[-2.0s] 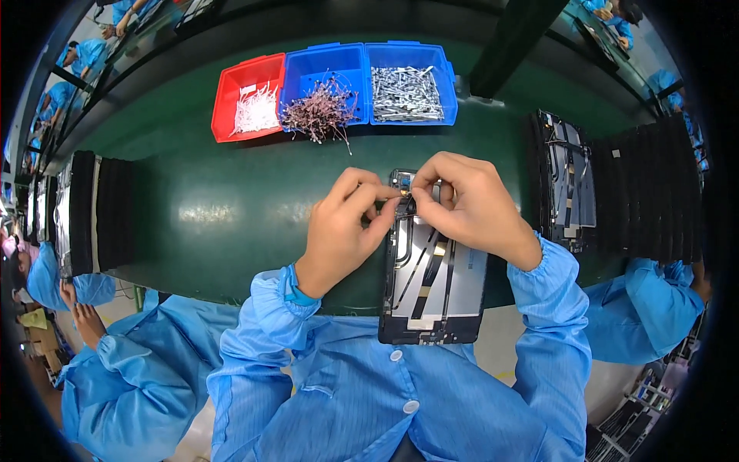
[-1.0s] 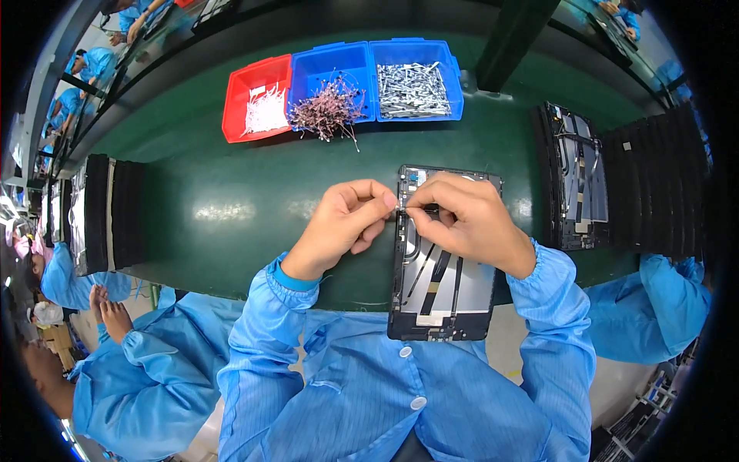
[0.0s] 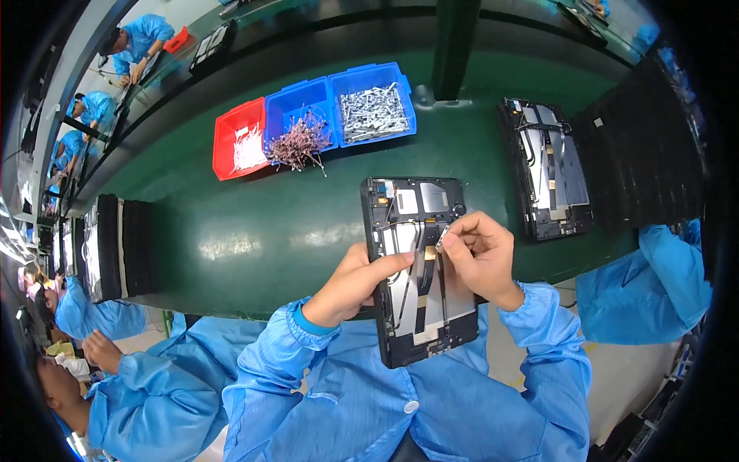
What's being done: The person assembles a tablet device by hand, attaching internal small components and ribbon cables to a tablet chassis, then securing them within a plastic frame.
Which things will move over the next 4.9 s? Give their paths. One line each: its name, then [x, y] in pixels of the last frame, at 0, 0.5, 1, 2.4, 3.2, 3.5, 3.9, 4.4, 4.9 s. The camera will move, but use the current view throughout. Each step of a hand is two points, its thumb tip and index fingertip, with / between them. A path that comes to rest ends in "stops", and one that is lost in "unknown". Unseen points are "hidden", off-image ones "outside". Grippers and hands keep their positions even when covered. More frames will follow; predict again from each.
tablet chassis on black foam pad: [420, 268] [379, 183] [381, 182] [389, 185] [413, 206] [556, 168] [552, 161] stops
tall stack of black foam pads: [637, 156] [637, 156] [637, 156] [637, 156] [637, 156] [637, 156] [637, 156] [637, 156] [641, 139]
small white flex strip: [442, 238] [412, 247] [406, 249] [418, 248] hidden hidden hidden hidden hidden
left hand: [409, 257]/[416, 252] [383, 232]/[362, 193] [388, 232]/[367, 194] [395, 229]/[370, 192] [400, 234]/[393, 205] [464, 240]/[445, 205] [439, 237]/[432, 209] [418, 246]/[420, 232] [430, 252]/[433, 242]
right hand: [449, 234]/[454, 234] [423, 242]/[425, 240] [411, 250]/[416, 245] [422, 231]/[426, 211] [513, 237]/[507, 198] [603, 197]/[588, 186] [600, 184]/[586, 183] [631, 240]/[627, 237] [648, 222]/[631, 213]

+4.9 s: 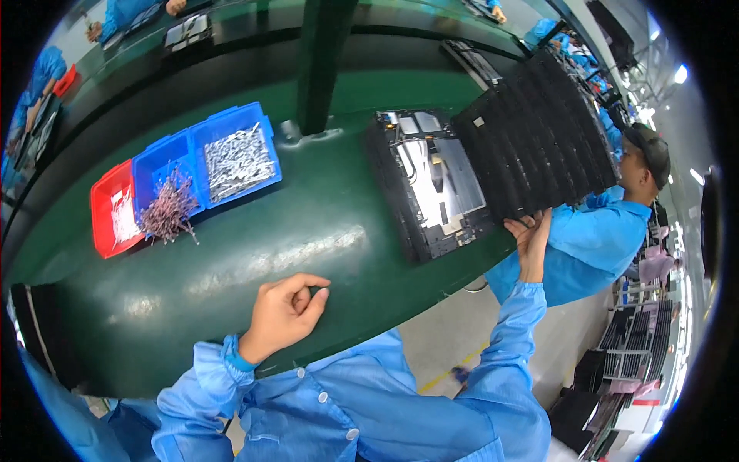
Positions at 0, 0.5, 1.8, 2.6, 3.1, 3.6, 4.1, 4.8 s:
tablet chassis on whitish foam pad: hidden hidden [480, 71] [407, 275] [330, 280] [314, 288] [307, 308] [307, 311]
tall stack of black foam pads: [538, 139] [483, 59] [416, 39] stops
left hand: [324, 294]/[325, 284] [333, 289]/[335, 282] [321, 293]/[324, 288] [180, 234]/[169, 222] [195, 218]/[188, 210] [176, 207]/[170, 203] [257, 287]/[257, 280] [259, 296]/[253, 289]
right hand: [551, 209]/[531, 203] [508, 111]/[496, 121] [477, 70]/[473, 73] [490, 319]/[492, 290] [356, 368]/[344, 375] [355, 273]/[352, 238] [314, 245]/[321, 220] [274, 303]/[270, 290]

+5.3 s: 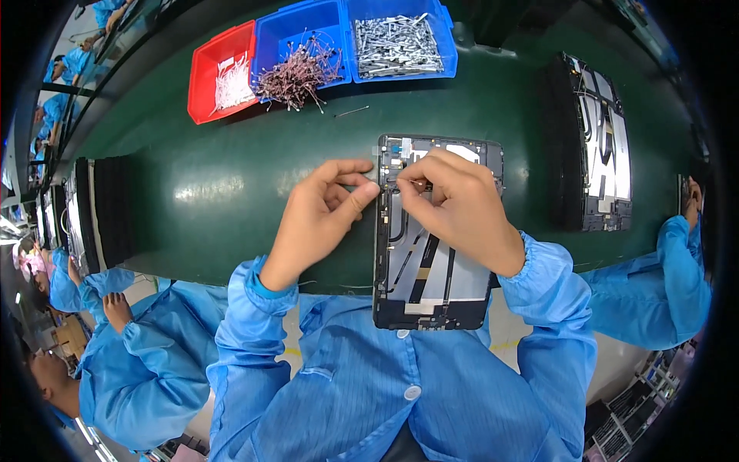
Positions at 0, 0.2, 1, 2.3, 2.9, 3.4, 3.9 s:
short thin wire: [388, 185] [383, 190] [383, 192] [379, 197] [384, 190] hidden hidden
red bin of paper scraps: [224, 74] [224, 74] [224, 74] [224, 74] [224, 74] [224, 74] [210, 80]
blue bin of pink wires: [303, 49] [303, 49] [303, 49] [303, 49] [303, 49] [303, 49] [287, 53]
blue bin of white flex strips: [400, 39] [400, 39] [400, 39] [400, 39] [400, 39] [400, 39] [384, 42]
left hand: [372, 190]/[367, 168] [371, 192]/[369, 185] [373, 195]/[369, 194] [369, 200]/[363, 195] [377, 189]/[369, 187] [374, 179]/[363, 174] [245, 82]/[240, 80]
right hand: [409, 192]/[412, 183] [401, 202]/[404, 194] [397, 203]/[403, 198] [398, 204]/[399, 196] [404, 197]/[410, 191] [421, 88]/[438, 88] [434, 50]/[445, 73]

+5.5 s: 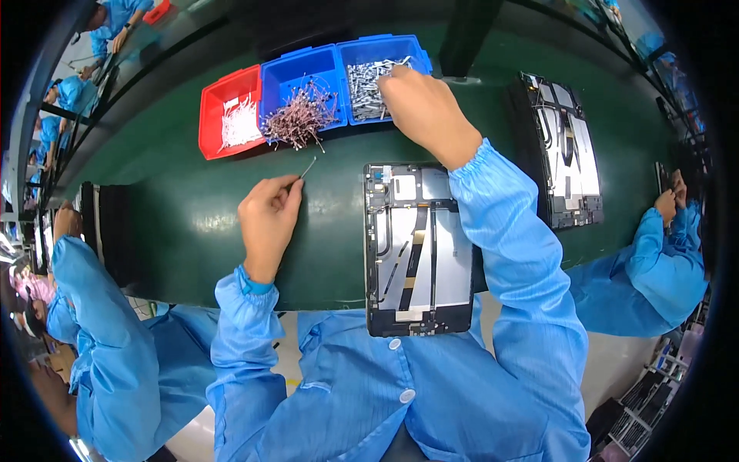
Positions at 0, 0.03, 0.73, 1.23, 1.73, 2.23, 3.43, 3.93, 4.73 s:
tablet chassis on whitish foam pad: [419, 249] [419, 249] [419, 249] [419, 249] [419, 249] [419, 249] [370, 156] [370, 169] [377, 172]
small white flex strip: hidden hidden [398, 175] [394, 172] [397, 192] [411, 232] [507, 232] [437, 265] [439, 267]
left hand: [303, 182]/[297, 174] [301, 185]/[293, 174] [389, 188]/[390, 189] [388, 190]/[387, 194] [389, 189]/[389, 187] [337, 174]/[343, 175] [395, 240]/[382, 212] [391, 233]/[375, 198] [395, 239]/[377, 199]
right hand: [395, 95]/[394, 93] [396, 95]/[395, 93] [412, 164]/[409, 165] [407, 178]/[402, 178] [403, 183]/[402, 181] [420, 205]/[419, 200] [514, 231]/[513, 225] [450, 263]/[449, 255] [449, 270]/[449, 263]

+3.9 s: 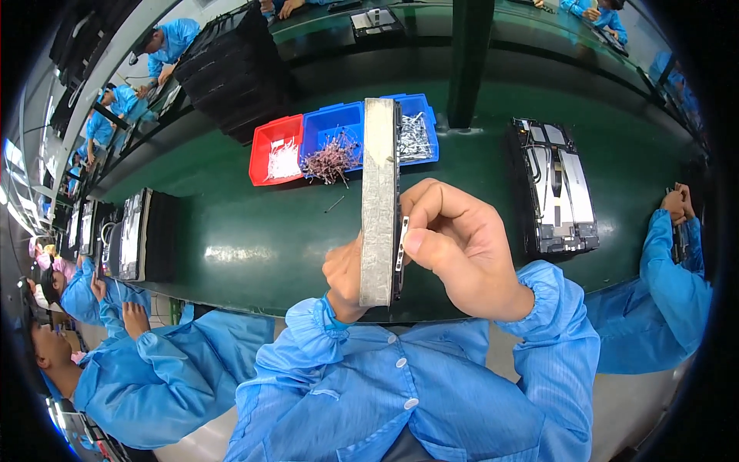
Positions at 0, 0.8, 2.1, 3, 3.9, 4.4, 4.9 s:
tablet chassis on whitish foam pad: [382, 202] [386, 203] [404, 208] [438, 276] [434, 277] [520, 213] [559, 186]
small white flex strip: [402, 243] [406, 247] [424, 252] hidden hidden hidden hidden
short thin wire: [335, 203] [335, 203] [335, 203] [335, 203] [335, 203] [333, 199] [396, 224]
left hand: [396, 254]/[382, 222] [397, 257]/[382, 220] [407, 253]/[381, 211] [414, 245]/[409, 222] [404, 237]/[416, 213] [320, 213]/[316, 206] [387, 224]/[389, 221]
right hand: [411, 241]/[411, 237] [412, 249]/[414, 245] [424, 243]/[426, 220] [459, 297]/[455, 284] [456, 298]/[454, 277] [566, 215]/[563, 192] [595, 174]/[586, 161]

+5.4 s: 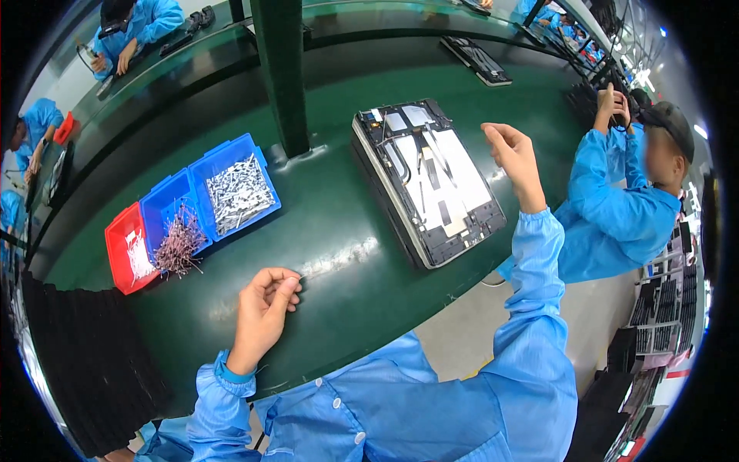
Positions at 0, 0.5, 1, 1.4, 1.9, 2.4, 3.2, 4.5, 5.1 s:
tablet chassis on whitish foam pad: [476, 61] [471, 60] [457, 50] [456, 50] [462, 188] [306, 311] [304, 329] stops
short thin wire: [301, 278] [350, 255] [353, 251] [355, 255] [313, 283] [235, 323] [272, 322] [250, 314] [251, 314]
left hand: [293, 280]/[295, 278] [338, 262]/[339, 258] [347, 266]/[344, 260] [349, 258]/[346, 254] [305, 292]/[296, 285] [230, 327]/[232, 325] [272, 324]/[272, 320] [246, 315]/[250, 312] [253, 317]/[251, 317]
right hand: [484, 130]/[482, 129] [483, 83]/[485, 84] [476, 63]/[480, 68] [471, 51]/[469, 57] [572, 252]/[552, 222] [356, 392]/[348, 385] [305, 261]/[312, 233] [269, 314]/[266, 307] [269, 316]/[266, 310]

